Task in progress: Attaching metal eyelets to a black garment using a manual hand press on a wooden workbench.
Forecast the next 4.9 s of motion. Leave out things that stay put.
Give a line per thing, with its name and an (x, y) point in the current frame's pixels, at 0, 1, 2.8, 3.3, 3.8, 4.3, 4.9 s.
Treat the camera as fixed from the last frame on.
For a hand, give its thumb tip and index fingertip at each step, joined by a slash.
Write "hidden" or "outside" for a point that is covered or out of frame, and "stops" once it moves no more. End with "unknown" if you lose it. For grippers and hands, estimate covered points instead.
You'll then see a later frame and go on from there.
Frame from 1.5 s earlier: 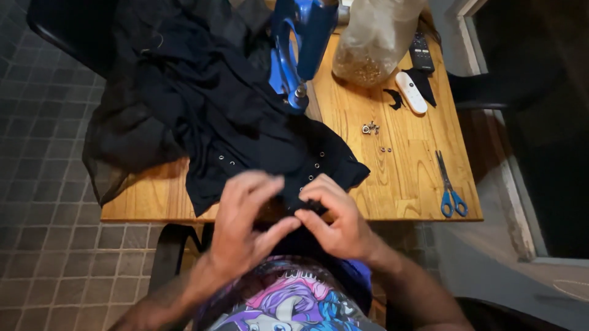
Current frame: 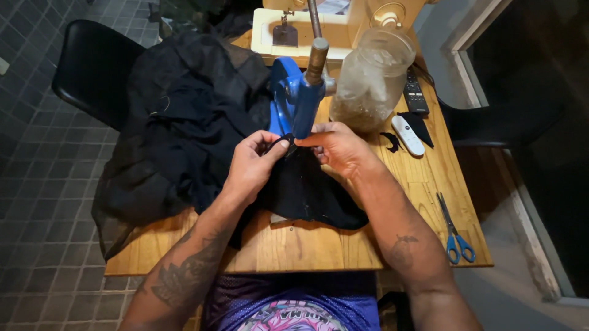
black garment: (216, 138) (218, 136) (197, 136) (202, 142) (203, 143) (195, 148) (196, 143)
hand press metal lever: (315, 18) (315, 18) hidden (370, 97) (374, 114) (364, 69) (310, 5)
left hand: (288, 146)/(284, 144) (301, 150)/(299, 138) (301, 150)/(301, 141) (303, 152)/(304, 147) (302, 151)/(302, 149) (301, 153)/(302, 149) (300, 152)/(301, 143)

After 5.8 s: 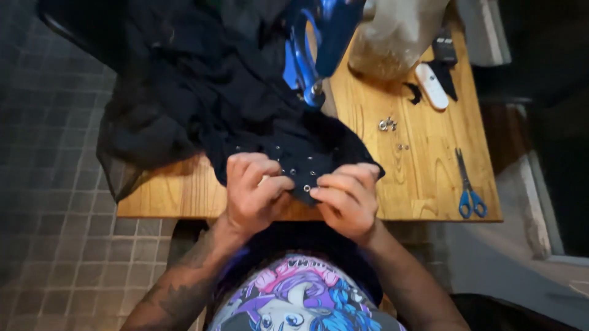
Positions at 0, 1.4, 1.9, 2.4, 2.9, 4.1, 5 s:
black garment: (230, 101) (246, 124) (247, 130) (247, 130) (246, 130) (245, 120) (241, 123)
small metal eyelet: hidden hidden hidden hidden hidden (402, 148) (346, 182)
left hand: (291, 183)/(291, 185) (313, 241)/(311, 237) (305, 241)/(303, 243) (306, 241)/(304, 241) (294, 230)/(293, 225) (284, 225)/(283, 211) (294, 225)/(290, 206)
right hand: (314, 186)/(310, 191) (313, 241)/(317, 239) (312, 234)/(312, 226) (309, 229)/(310, 224) (315, 224)/(314, 223) (409, 141)/(409, 140) (378, 124)/(380, 124)

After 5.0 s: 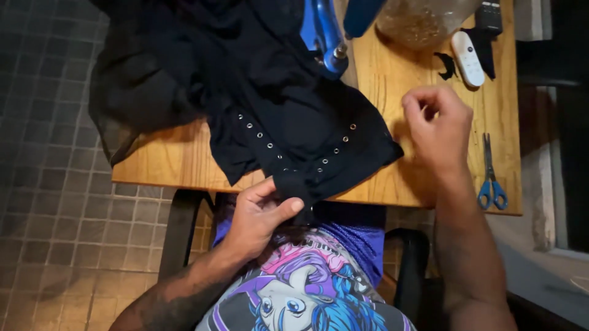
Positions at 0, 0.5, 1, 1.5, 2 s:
black garment: (248, 87) (245, 94) (236, 98) stops
small metal eyelet: (363, 163) (311, 193) stops
left hand: (301, 205)/(297, 184) (309, 212)/(306, 193) (310, 213)/(308, 195) (313, 216)/(313, 196) (305, 220)/(309, 193)
right hand: (405, 100)/(407, 99) (309, 197)/(312, 188) (314, 202)/(300, 199) (315, 197)/(340, 192) (317, 203)/(337, 201)

